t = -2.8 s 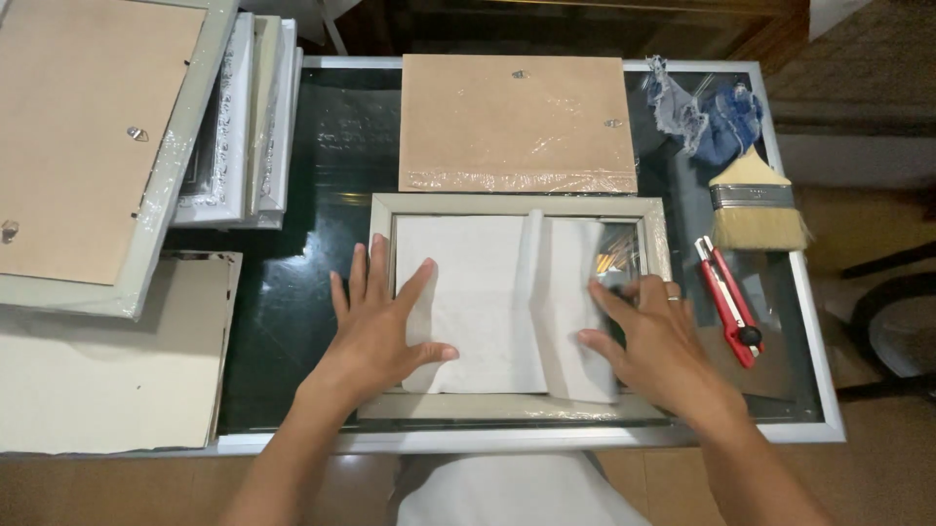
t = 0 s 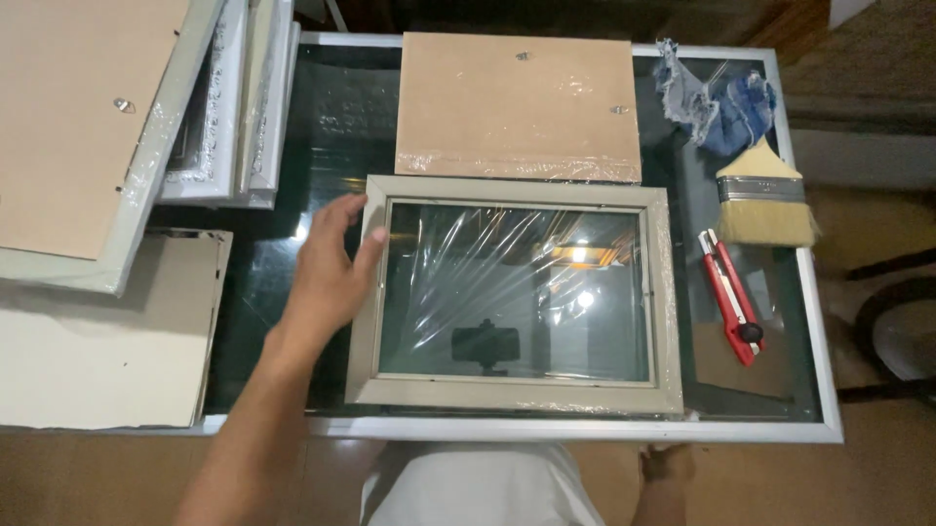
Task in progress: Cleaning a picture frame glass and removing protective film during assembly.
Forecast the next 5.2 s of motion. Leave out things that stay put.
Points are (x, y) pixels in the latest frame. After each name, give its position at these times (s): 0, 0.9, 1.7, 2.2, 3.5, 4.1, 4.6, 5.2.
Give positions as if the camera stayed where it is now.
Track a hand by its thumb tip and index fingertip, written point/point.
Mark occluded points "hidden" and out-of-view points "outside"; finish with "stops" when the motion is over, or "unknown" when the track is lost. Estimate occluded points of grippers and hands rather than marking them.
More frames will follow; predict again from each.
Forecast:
wide paintbrush with orange-tipped handle: (760, 175) (752, 172) (651, 176) (438, 226) (594, 227) (671, 211) (596, 205) (512, 262)
left hand: (384, 235)/(367, 201) (383, 153)/(372, 167) (396, 176)/(386, 180) (399, 173)/(383, 179) (403, 166)/(392, 178) (398, 169)/(388, 182) (397, 168)/(387, 181) (390, 160)/(384, 173)

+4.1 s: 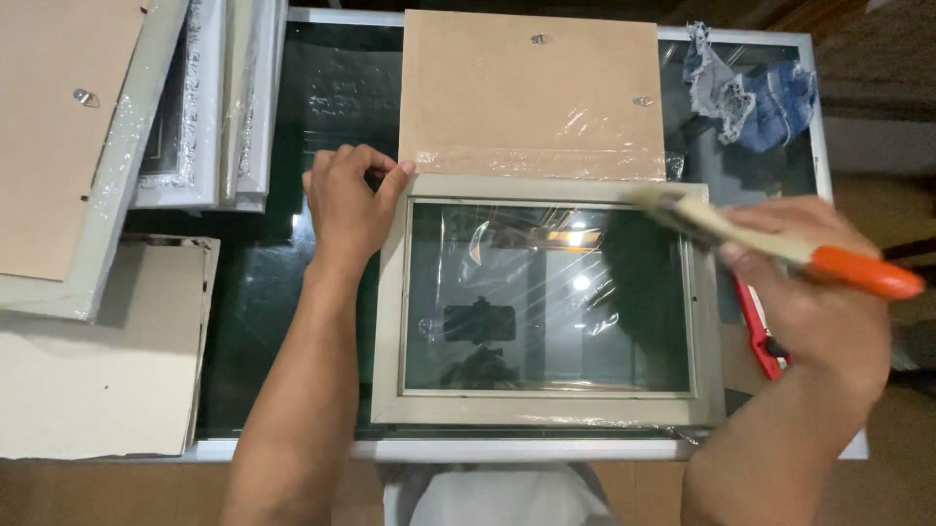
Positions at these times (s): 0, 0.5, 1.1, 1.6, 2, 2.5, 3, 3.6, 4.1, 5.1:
wide paintbrush with orange-tipped handle: (739, 237) (678, 240) (579, 303) (506, 461) (510, 351) (794, 315) (598, 292) (489, 279) (713, 190) (502, 326)
left hand: (405, 168)/(394, 182) (403, 167)/(392, 182) (396, 159)/(388, 173) (395, 159)/(389, 154) (397, 166)/(392, 166) (398, 166)/(392, 166) (397, 169)/(393, 169) (401, 164)/(394, 176) (399, 160)/(394, 168) (404, 164)/(396, 176)
right hand: (734, 253)/(742, 228) (657, 272)/(656, 224) (574, 340)/(567, 294) (525, 472)/(510, 460) (558, 387)/(525, 364) (771, 289)/(764, 282) (608, 305)/(605, 298) (518, 305)/(508, 279) (746, 225)/(759, 201) (522, 352)/(519, 332)

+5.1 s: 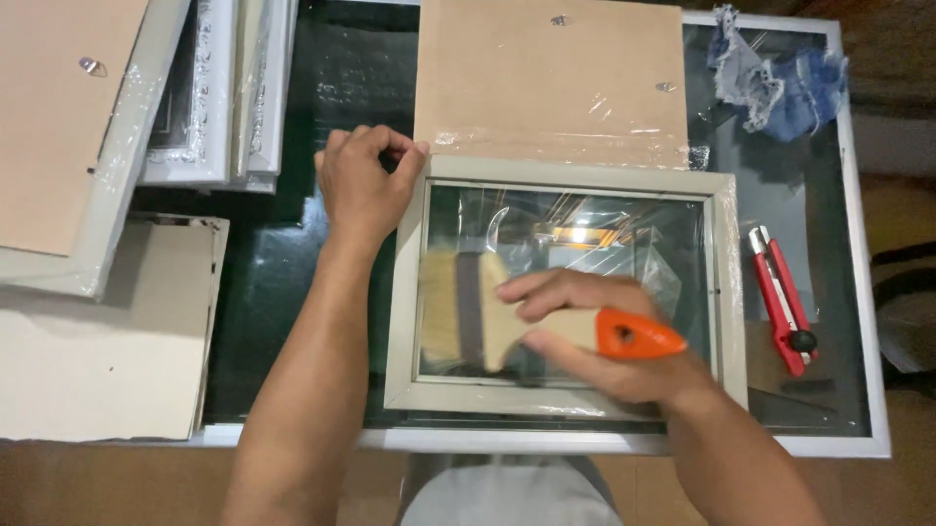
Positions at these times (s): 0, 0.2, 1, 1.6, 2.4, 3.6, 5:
wide paintbrush with orange-tipped handle: (519, 319) (712, 265) (809, 299) (721, 263) (732, 246) (841, 191) (790, 246)
right hand: (539, 346)/(537, 325) (733, 272)/(727, 256) (838, 280)/(826, 276) (736, 261)/(737, 255) (769, 261)/(767, 234) (890, 225)/(896, 199) (853, 222)/(838, 240)

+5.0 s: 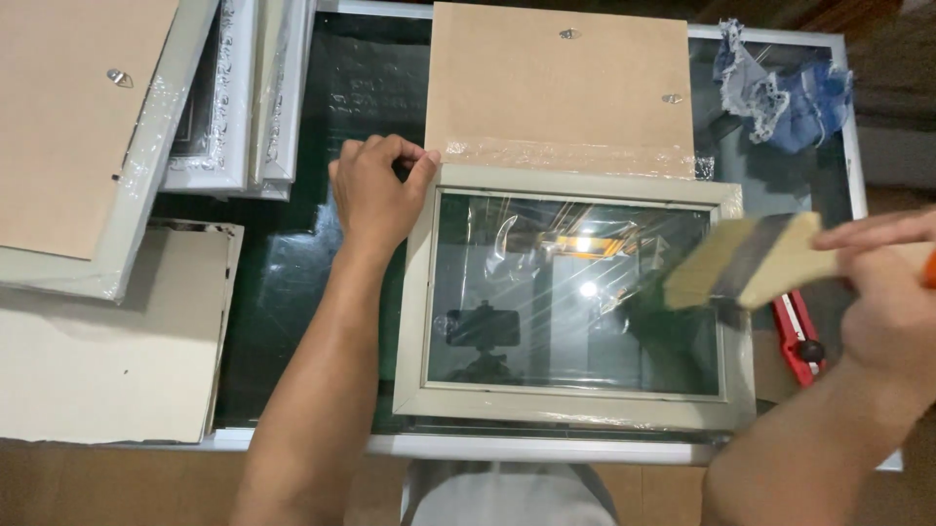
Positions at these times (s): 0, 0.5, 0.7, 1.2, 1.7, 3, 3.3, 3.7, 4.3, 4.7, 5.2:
wide paintbrush with orange-tipped handle: (793, 256) (558, 315) (818, 276) (532, 348) (876, 188) (740, 215) (672, 373) (699, 216) (693, 213) (524, 369) (505, 285)
right hand: (855, 232)/(840, 250) (596, 351)/(588, 331) (871, 264)/(861, 258) (566, 378)/(565, 366) (922, 214)/(929, 188) (771, 206)/(798, 207) (714, 347)/(704, 336) (741, 235)/(757, 225) (731, 233)/(742, 209) (581, 355)/(560, 326) (548, 303)/(555, 260)

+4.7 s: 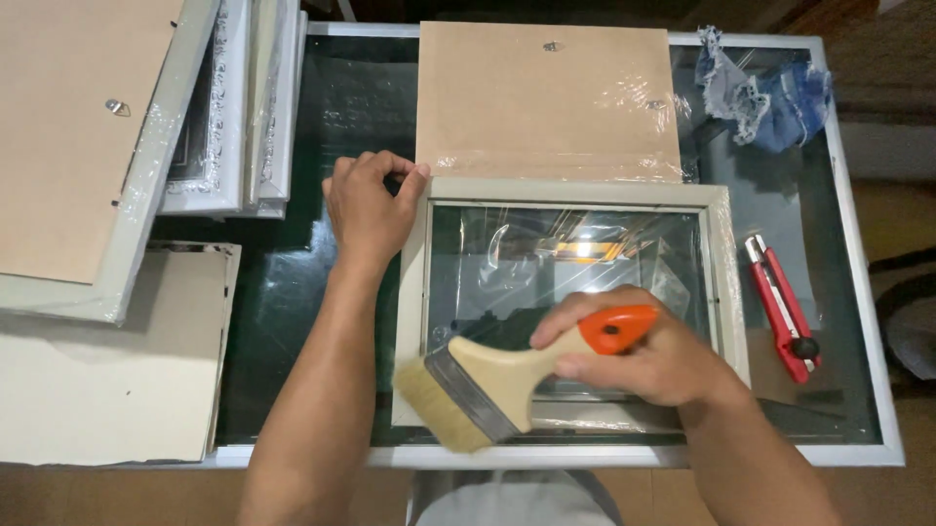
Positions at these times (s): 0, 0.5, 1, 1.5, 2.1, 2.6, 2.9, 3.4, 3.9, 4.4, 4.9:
wide paintbrush with orange-tipped handle: (512, 376) (492, 293) (739, 178) (765, 192) (581, 332) (509, 448) (630, 230) (690, 265) (676, 318) (677, 410) (741, 425)
right hand: (567, 360)/(546, 332) (534, 310)/(540, 267) (785, 224)/(796, 201) (811, 213)/(823, 192) (659, 385)/(648, 362) (576, 474)/(559, 474) (648, 315)/(646, 277) (763, 312)/(756, 278) (800, 353)/(765, 316) (781, 414)/(720, 391) (811, 432)/(776, 423)

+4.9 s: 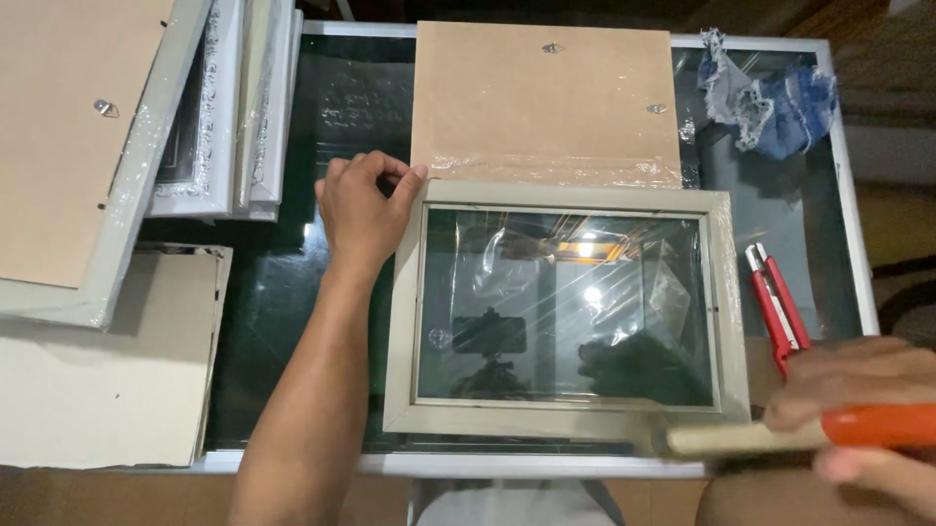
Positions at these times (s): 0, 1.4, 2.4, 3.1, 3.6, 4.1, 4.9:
wide paintbrush with orange-tipped handle: (746, 435) (669, 223) (487, 278) (564, 316) (635, 454) (571, 290) (604, 236)
left hand: (418, 171)/(407, 184) (423, 174)/(410, 185) (394, 163)/(401, 162) (412, 174)/(407, 174) stops
right hand: (818, 445)/(782, 434) (721, 295)/(735, 253) (517, 349)/(506, 317) (674, 414)/(648, 353) (721, 497)/(655, 450) (582, 384)/(584, 326) (588, 305)/(604, 255)

